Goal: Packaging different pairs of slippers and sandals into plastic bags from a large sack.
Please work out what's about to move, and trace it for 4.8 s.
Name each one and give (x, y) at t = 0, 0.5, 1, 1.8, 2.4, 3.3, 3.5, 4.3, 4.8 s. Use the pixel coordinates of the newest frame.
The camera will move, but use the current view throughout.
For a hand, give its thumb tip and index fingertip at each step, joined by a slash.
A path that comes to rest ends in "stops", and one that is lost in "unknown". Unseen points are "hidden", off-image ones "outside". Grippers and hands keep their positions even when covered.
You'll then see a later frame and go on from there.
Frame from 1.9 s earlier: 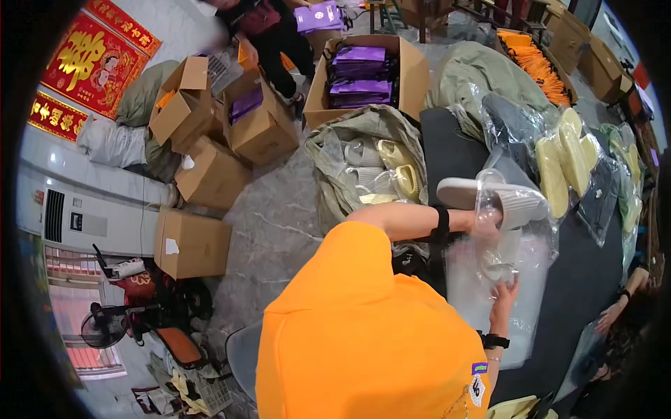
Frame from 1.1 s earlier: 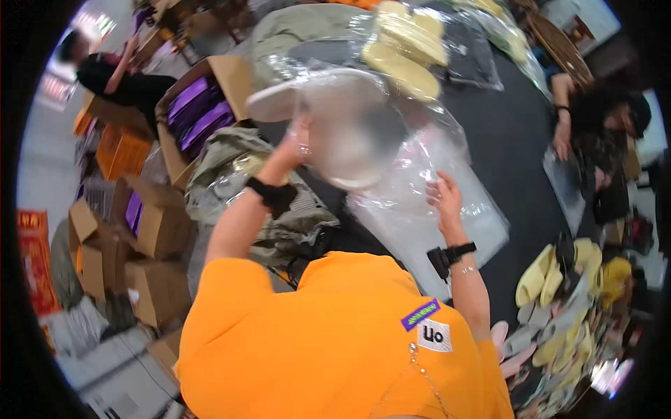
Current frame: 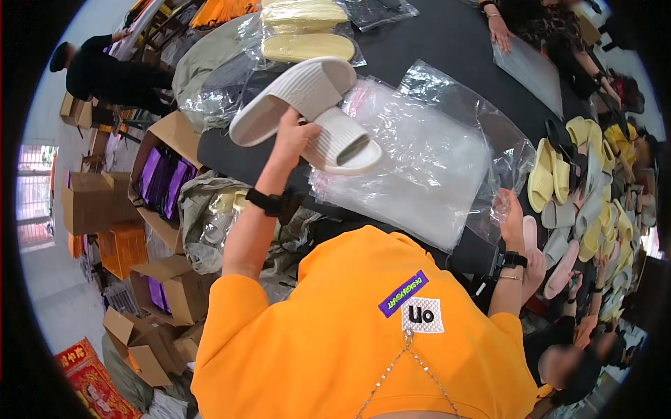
pair of white slippers: (309, 115) (332, 112) stops
clear plastic bag: (472, 141) (474, 194) (486, 175) (424, 166) (424, 163) (396, 153) (394, 158) (389, 153) (395, 156)
left hand: (318, 127)/(317, 104) (330, 106)/(308, 92) (419, 143)/(397, 134) (359, 160)/(358, 144) (359, 150)/(356, 154) (355, 135)/(352, 137) (357, 130)/(353, 134) (344, 131)/(341, 137) (351, 141)/(345, 143)
right hand: (513, 191)/(501, 190) (507, 217)/(504, 209) (519, 218)/(517, 205) (497, 180)/(494, 178) (496, 178)/(492, 177) (478, 209)/(474, 209) (480, 210)/(477, 211) (472, 201)/(476, 196) (478, 201)/(486, 194)

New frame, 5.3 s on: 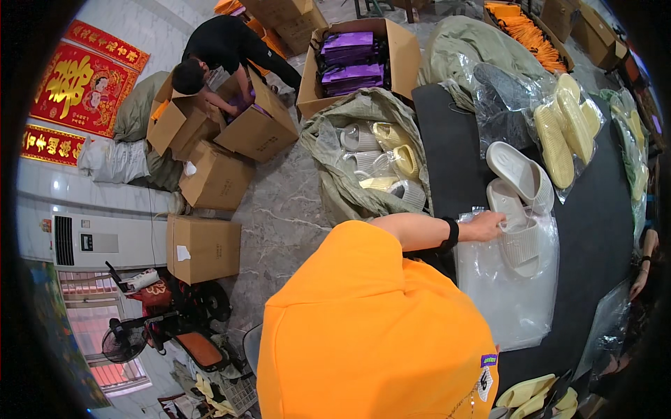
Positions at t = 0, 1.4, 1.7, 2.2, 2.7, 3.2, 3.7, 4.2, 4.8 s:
pair of white slippers: (517, 202) (523, 206) (519, 205) (523, 208) (526, 215) (555, 182) (549, 140) (566, 169) (534, 238)
clear plastic bag: (511, 274) (510, 278) (512, 280) (515, 281) (518, 280) (541, 168) stops
left hand: (500, 231)/(502, 221) (516, 210)/(531, 195) (512, 220)/(528, 198) (522, 224)/(532, 206) (534, 224)/(537, 217) (545, 172)/(549, 167) (542, 118)/(546, 109) (549, 157)/(559, 150) (512, 234)/(538, 226)
right hand: (478, 354)/(493, 348) (481, 337)/(489, 332) (483, 335)/(491, 330) (483, 333)/(490, 328) (483, 335)/(489, 331) (465, 353)/(468, 350) (473, 346)/(485, 344) (512, 324)/(521, 318) (531, 294)/(557, 288)

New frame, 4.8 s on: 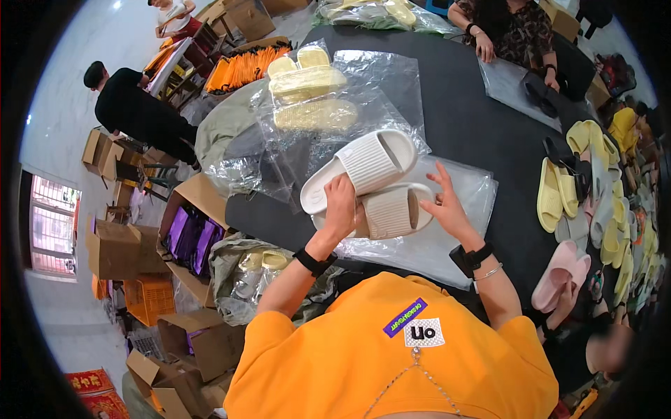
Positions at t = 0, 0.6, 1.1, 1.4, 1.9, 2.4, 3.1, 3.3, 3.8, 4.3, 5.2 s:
pair of white slippers: (369, 183) (408, 209) (477, 193) (594, 174) hidden hidden hidden hidden hidden hidden hidden
clear plastic bag: (320, 136) (320, 136) (320, 136) (320, 136) (320, 136) (320, 136) (320, 136) (320, 136) (320, 136) (372, 148) (317, 98)
stack of clear plastic bags: (419, 218) (419, 218) (419, 218) (419, 218) (419, 218) (414, 213) (406, 211) (404, 211) (404, 211) (404, 211) (416, 213)
left hand: (357, 205)/(358, 177) (392, 216)/(408, 204) (365, 185)/(368, 174) (365, 191)/(368, 182) (384, 184)/(383, 169) (383, 167)/(375, 149) (368, 154)/(367, 135) (369, 142)/(376, 118) (355, 120)/(353, 91) (345, 113)/(339, 103) (278, 39)/(285, 33)
right hand: (424, 201)/(432, 166) (440, 215)/(439, 199) (508, 208)/(510, 202) (595, 210)/(603, 208) (488, 206)/(497, 188) (470, 165)/(482, 151) (449, 185)/(461, 170) (449, 187)/(461, 173) (450, 188)/(462, 174) (452, 190)/(463, 174) (407, 203)/(402, 185)

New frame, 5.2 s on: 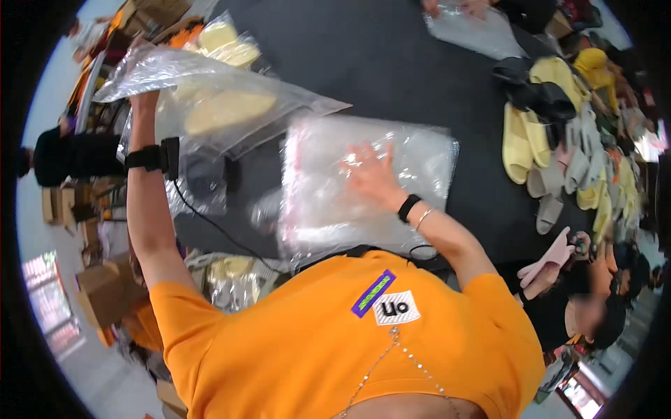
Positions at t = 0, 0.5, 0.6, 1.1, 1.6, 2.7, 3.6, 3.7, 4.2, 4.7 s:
clear plastic bag: (215, 100) (212, 307) (245, 261) (346, 210) (361, 198) (372, 182) (380, 193) (379, 197) (380, 200) (381, 193)
left hand: (153, 49)/(162, 36) (240, 110)/(250, 89) (294, 129)/(305, 110) (350, 144)/(352, 134) (347, 145)/(347, 136) (349, 115)/(348, 111) (354, 136)/(356, 118) (356, 138)/(362, 118) (360, 134)/(366, 114) (364, 137)/(363, 112)
right hand: (352, 180)/(342, 162) (363, 141)/(361, 130) (364, 138)/(362, 129) (398, 143)/(400, 123) (409, 182)/(424, 153) (448, 164)/(455, 145) (450, 184)/(451, 175) (444, 200)/(446, 190) (421, 258)/(427, 241) (453, 226)/(451, 219)

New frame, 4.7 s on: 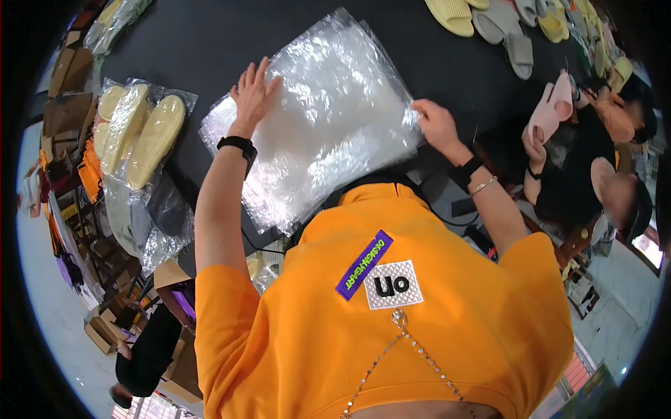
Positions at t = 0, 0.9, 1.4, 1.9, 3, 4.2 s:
clear plastic bag: (320, 120) (307, 130) stops
left hand: (278, 81)/(264, 61) (303, 120)/(293, 87) (313, 204)/(301, 164) (276, 164)/(243, 157) (346, 196)/(342, 161) (155, 220)/(145, 252)
right hand: (421, 112)/(414, 106) (355, 133)/(337, 91) (355, 131)/(340, 88) (374, 130)/(378, 91) (389, 125)/(379, 94) (391, 146)/(382, 132)

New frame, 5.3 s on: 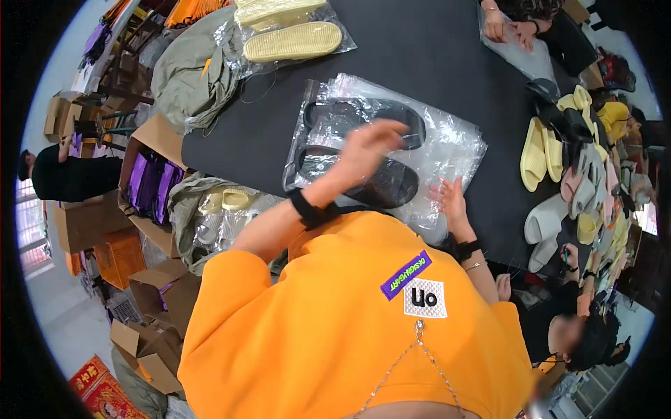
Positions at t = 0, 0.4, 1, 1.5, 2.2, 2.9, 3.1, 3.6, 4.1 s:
pair of black slippers: (360, 150) (363, 151) (379, 147) (398, 153) (307, 73) (358, 109) (406, 121) (425, 173) (425, 156)
clear plastic slipper bag: (356, 152) (363, 152) (370, 149) (386, 153) stops
left hand: (393, 142)/(403, 129) (294, 147)/(299, 139) (364, 160)/(376, 122) (380, 158)/(386, 150) (262, 83)/(264, 74) (336, 101)/(334, 93) (362, 116)/(363, 109) (413, 164)/(423, 152) (250, 52)/(234, 57)
right hand: (447, 180)/(437, 180) (430, 177)/(426, 177) (436, 173)/(427, 175) (453, 186)/(444, 187) (451, 190)/(443, 193) (449, 189)/(453, 186) (438, 199)/(456, 186) (414, 223)/(428, 201) (461, 237)/(488, 228)

